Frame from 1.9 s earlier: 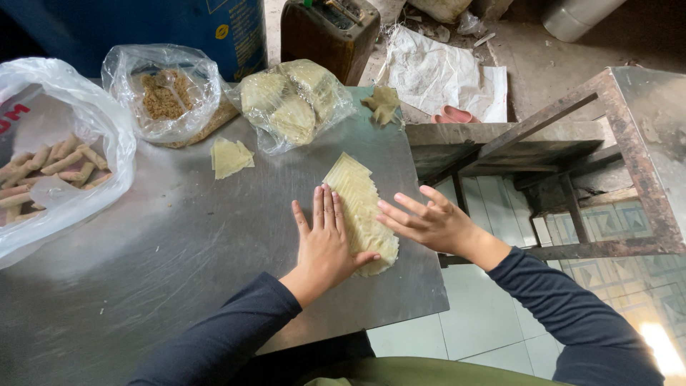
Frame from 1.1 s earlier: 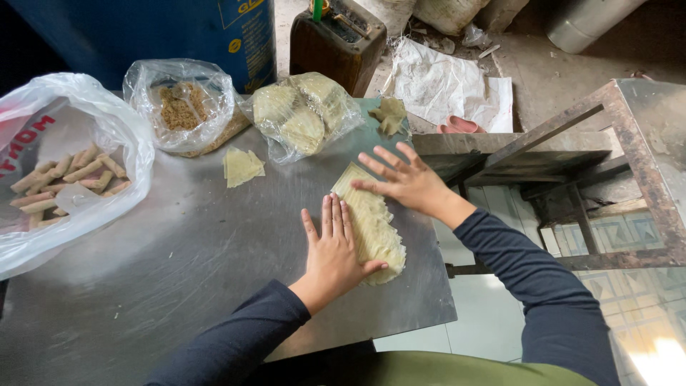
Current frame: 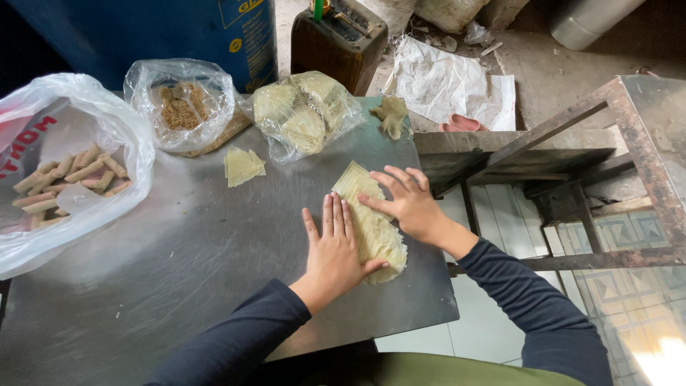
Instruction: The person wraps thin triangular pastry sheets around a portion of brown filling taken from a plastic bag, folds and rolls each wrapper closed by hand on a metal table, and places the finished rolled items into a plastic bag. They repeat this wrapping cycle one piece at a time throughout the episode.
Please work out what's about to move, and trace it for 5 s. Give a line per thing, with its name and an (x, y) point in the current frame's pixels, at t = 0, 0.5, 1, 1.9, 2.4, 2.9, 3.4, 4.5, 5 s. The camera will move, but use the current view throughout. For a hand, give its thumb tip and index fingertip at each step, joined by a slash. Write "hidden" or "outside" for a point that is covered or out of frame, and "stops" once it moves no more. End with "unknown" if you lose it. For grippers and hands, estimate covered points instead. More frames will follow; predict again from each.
left hand: (387, 264)/(343, 203) (387, 264)/(342, 203) (388, 265)/(342, 203) (381, 251)/(339, 194) stops
right hand: (392, 202)/(359, 198) (388, 192)/(354, 191) (405, 140)/(388, 126) (389, 189)/(355, 181) (384, 182)/(351, 177) (436, 145)/(409, 123) (443, 147)/(408, 125) (386, 182)/(371, 171) (382, 173)/(348, 174)

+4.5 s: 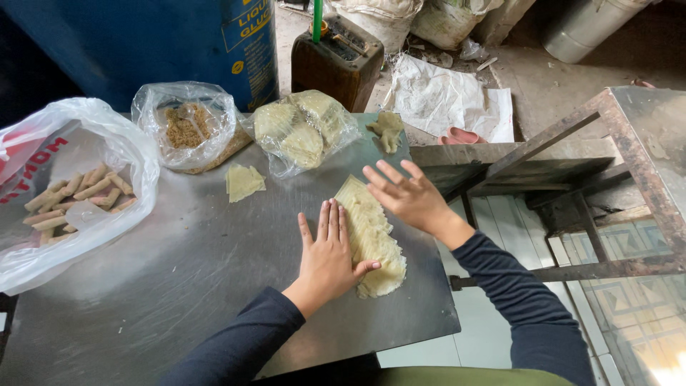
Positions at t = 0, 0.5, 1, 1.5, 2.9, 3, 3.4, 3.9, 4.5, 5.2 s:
thin triangular pastry sheet: hidden hidden hidden (382, 278) (393, 262) (404, 256) (346, 227) (266, 259) stops
left hand: (380, 263)/(338, 208) (381, 264)/(337, 207) (379, 264)/(338, 209) (367, 297)/(360, 287) (368, 286)/(371, 281) (363, 291)/(371, 288) (287, 280)/(288, 271) (176, 185)/(176, 154) (205, 194)/(205, 187) (166, 201)/(166, 177)
right hand: (383, 194)/(368, 185) (379, 186)/(346, 188) (378, 186)/(348, 175) (422, 280)/(378, 282) (409, 258)/(412, 254) (417, 249)/(420, 245) (356, 220)/(358, 214) (205, 143)/(202, 138) (204, 147)/(201, 135) (167, 97)/(172, 98)

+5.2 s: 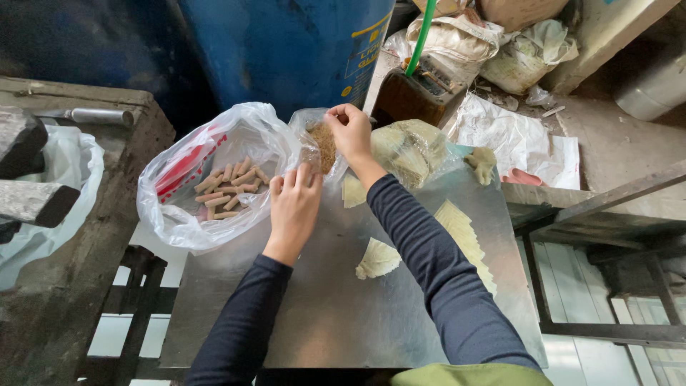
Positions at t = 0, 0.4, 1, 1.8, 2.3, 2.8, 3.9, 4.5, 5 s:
small clear plastic spoon: hidden (342, 117) (361, 141) (355, 138) (340, 144) (362, 138) (398, 253) (404, 265) (390, 163)
left hand: (312, 192)/(316, 173) (246, 289)/(228, 273) (175, 364)/(168, 329) (180, 357)/(168, 327) (182, 348)/(171, 331) (368, 284)/(351, 271) (360, 268)/(351, 253) (360, 269)/(351, 251) (357, 265)/(361, 256)
right hand: (324, 110)/(326, 112) (353, 110)/(350, 105) (383, 136)/(375, 134) (370, 137)/(365, 136) (364, 135)/(357, 136) (385, 135)/(377, 133) (426, 252)/(417, 248) (435, 275)/(427, 269) (416, 173)/(409, 165)

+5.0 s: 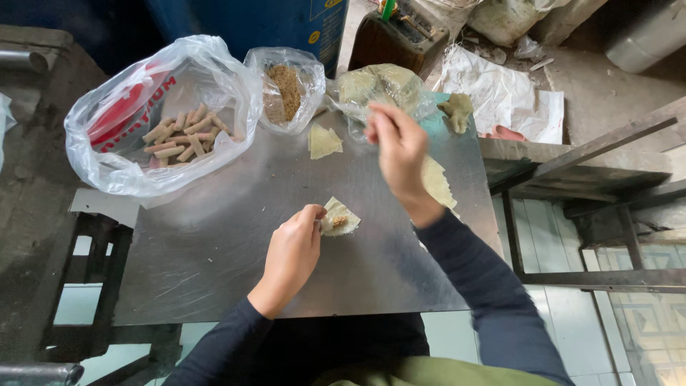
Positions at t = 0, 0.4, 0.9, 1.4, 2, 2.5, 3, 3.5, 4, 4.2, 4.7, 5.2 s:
thin triangular pastry sheet: (339, 219) (340, 218) (337, 218) (332, 214) (332, 214) (334, 212) (334, 208) (334, 208) (336, 201) (338, 205) hidden hidden
left hand: (317, 221)/(321, 212) (321, 227)/(325, 221) (328, 229)/(326, 226) (319, 230)/(323, 224) (325, 220)/(325, 220) (324, 212)/(323, 211) (324, 210)/(320, 210) (320, 208)/(317, 208) (337, 199)/(328, 199) (332, 205)/(327, 206) (220, 126)/(196, 113) (424, 246)/(425, 241)
right hand: (379, 119)/(371, 110) (343, 158)/(342, 137) (357, 222)/(361, 219) (341, 240)/(335, 221) (337, 217)/(340, 211) (338, 213)/(344, 208) (338, 209)/(345, 205) (341, 209)/(344, 206) (373, 174)/(383, 173) (428, 192)/(436, 188) (447, 261)/(448, 251) (437, 259)/(445, 250)

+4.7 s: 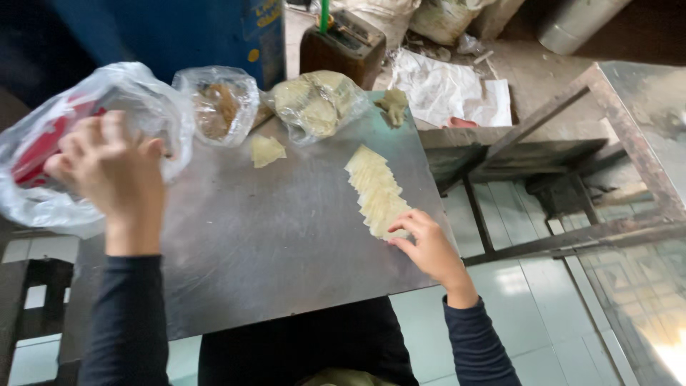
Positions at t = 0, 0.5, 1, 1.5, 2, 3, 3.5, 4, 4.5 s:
thin triangular pastry sheet: (394, 228) (390, 221) (424, 184) (295, 211) (288, 215) stops
small clear plastic spoon: hidden hidden hidden hidden hidden (219, 95) (239, 100) (301, 163) (305, 207)
left hand: (153, 145)/(124, 136) (373, 232)/(373, 227) (372, 225)/(377, 219) (278, 197)/(272, 192) (275, 223)/(267, 194) (271, 217)/(267, 194) (268, 212)/(264, 193) stops
right hand: (393, 242)/(393, 232) (385, 242)/(391, 232) (424, 177)/(421, 174) (265, 151)/(270, 146) (214, 121)/(213, 114) (229, 88)/(227, 90) (257, 90)/(246, 93) (338, 155)/(326, 156) (328, 202)/(317, 203)

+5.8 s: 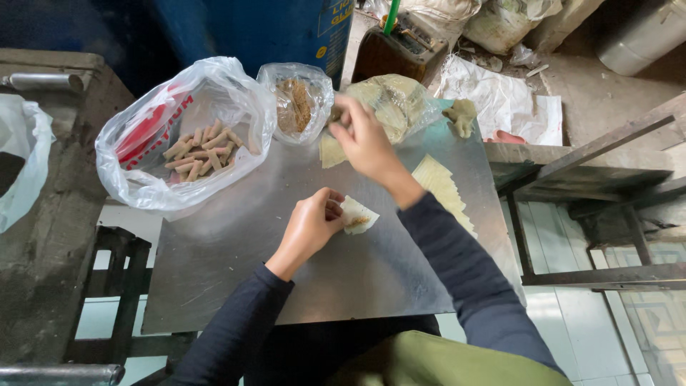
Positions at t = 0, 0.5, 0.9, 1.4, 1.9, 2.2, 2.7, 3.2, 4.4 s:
thin triangular pastry sheet: (357, 217) (358, 216) (358, 215) (359, 215) (354, 212) (354, 212) (354, 212) (354, 210) (348, 189)
left hand: (344, 218)/(339, 202) (350, 227)/(347, 218) (348, 233)/(350, 224) (349, 232)/(351, 225) (347, 227)/(348, 224) (350, 221)/(347, 215) (347, 218)/(345, 217) (344, 212)/(344, 211) (338, 173)/(337, 166)
right hand: (334, 128)/(337, 101) (377, 220)/(380, 218) (375, 217)/(376, 211) (375, 217)/(378, 214) (366, 230)/(357, 216) (364, 222)/(359, 218) (357, 216)/(359, 212) (360, 215)/(366, 210) (352, 168)/(361, 159)

